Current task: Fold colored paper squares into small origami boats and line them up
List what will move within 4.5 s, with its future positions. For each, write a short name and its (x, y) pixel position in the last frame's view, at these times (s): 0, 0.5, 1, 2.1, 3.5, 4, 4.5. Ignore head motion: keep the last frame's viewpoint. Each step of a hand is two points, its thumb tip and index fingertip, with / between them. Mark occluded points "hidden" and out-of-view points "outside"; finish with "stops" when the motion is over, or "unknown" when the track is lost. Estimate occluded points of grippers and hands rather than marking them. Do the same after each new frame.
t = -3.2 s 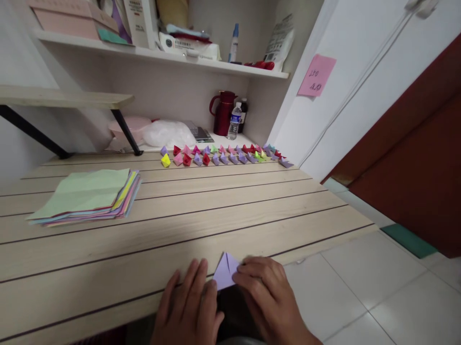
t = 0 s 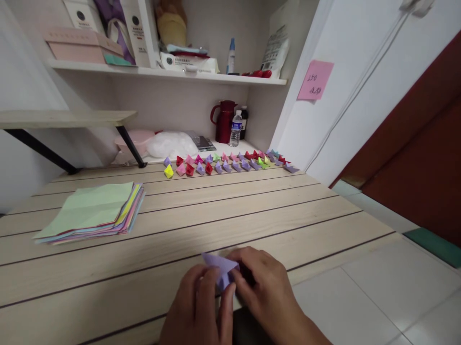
lavender origami paper: (222, 269) (230, 287) (234, 292) (238, 283) stops
left hand: (220, 284)/(217, 270) (209, 294)/(221, 277) (240, 326)/(225, 284) (231, 298)/(232, 265) (228, 294)/(235, 285) (227, 275)/(226, 274) (225, 274)/(223, 274)
right hand: (235, 270)/(227, 266) (244, 278)/(231, 275) (248, 324)/(233, 274) (261, 317)/(239, 293) (252, 278)/(248, 278) (247, 267)/(249, 274) (241, 266)/(250, 270)

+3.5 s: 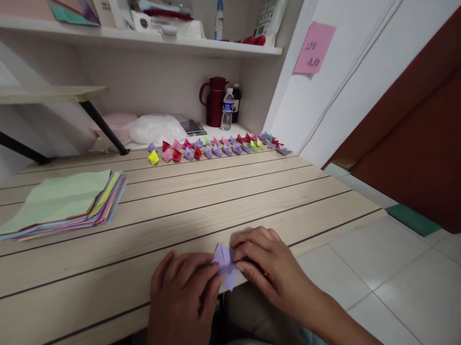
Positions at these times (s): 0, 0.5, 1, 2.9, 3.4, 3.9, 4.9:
lavender origami paper: (225, 265) (227, 268) (227, 268) (252, 273) (234, 264) (223, 225) (218, 229)
left hand: (214, 279)/(220, 270) (213, 261)/(212, 260) (211, 259)/(209, 260) unknown
right hand: (238, 263)/(234, 263) (233, 252)/(235, 258) (228, 251)/(237, 255) (248, 295)/(256, 297) (258, 293)/(242, 276) (265, 218)/(257, 210) (234, 244)/(230, 220)

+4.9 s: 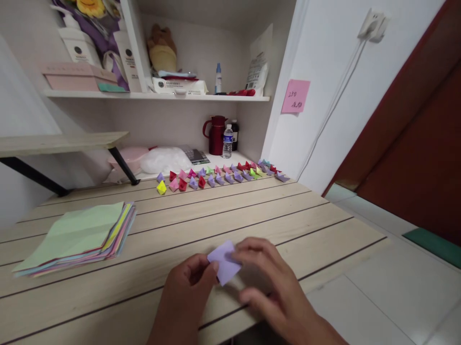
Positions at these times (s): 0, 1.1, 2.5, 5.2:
lavender origami paper: (225, 263) (219, 326) (216, 322) (218, 309)
left hand: (222, 262)/(221, 276) outside/(208, 315) (202, 327)/(200, 336) (212, 303)/(218, 307)
right hand: (240, 279)/(235, 253) outside/(220, 319) (221, 312)/(217, 296) (244, 295)/(219, 289)

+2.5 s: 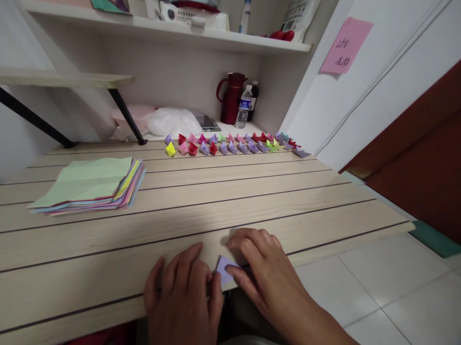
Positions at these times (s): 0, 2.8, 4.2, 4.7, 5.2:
lavender origami paper: (226, 271) (237, 262) (247, 267) (235, 255) (235, 258)
left hand: (213, 274)/(211, 281) (233, 256)/(235, 260) (235, 261)/(239, 269) (223, 268)/(220, 253) (215, 272)/(233, 255)
right hand: (232, 264)/(228, 251) (271, 252)/(239, 244) (250, 264)/(254, 272) (248, 255)/(248, 264) (247, 255)/(243, 264)

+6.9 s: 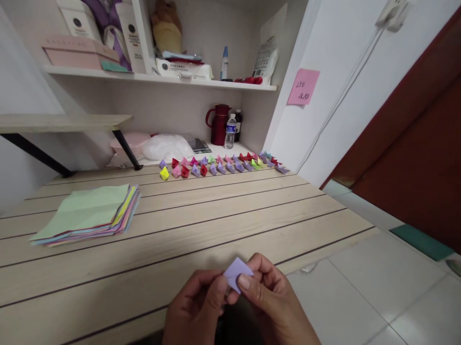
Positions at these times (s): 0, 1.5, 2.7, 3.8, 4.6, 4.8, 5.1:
lavender origami paper: (237, 274) (227, 286) (229, 281) (237, 289) (196, 184) (193, 190) (203, 191)
left hand: (233, 274)/(228, 278) (201, 269)/(206, 253) (210, 321)/(230, 289) unknown
right hand: (242, 278)/(245, 284) (240, 293)/(229, 287) (254, 304)/(233, 279) (238, 286)/(241, 293) (194, 186)/(202, 191) (199, 193)/(205, 183) (205, 189)/(210, 194)

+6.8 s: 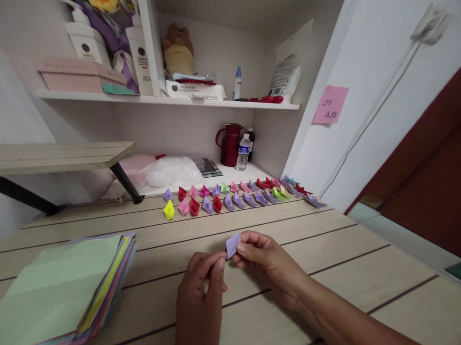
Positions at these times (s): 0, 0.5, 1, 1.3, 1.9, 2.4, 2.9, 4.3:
lavender origami paper: (233, 245) (228, 255) (225, 253) (225, 255) (231, 255) (237, 259) stops
left hand: (226, 259)/(228, 258) (227, 255)/(219, 280) (221, 251)/(212, 279) (218, 251)/(207, 285) (230, 259)/(221, 275) (229, 258)/(223, 270) (232, 257)/(226, 261) (230, 267)/(220, 245)
right hand: (235, 246)/(236, 250) (240, 253)/(235, 260) (235, 260)/(225, 245) (232, 264)/(225, 241) (246, 269)/(225, 242) (247, 265)/(227, 244) (245, 259)/(232, 240) (241, 257)/(237, 257)

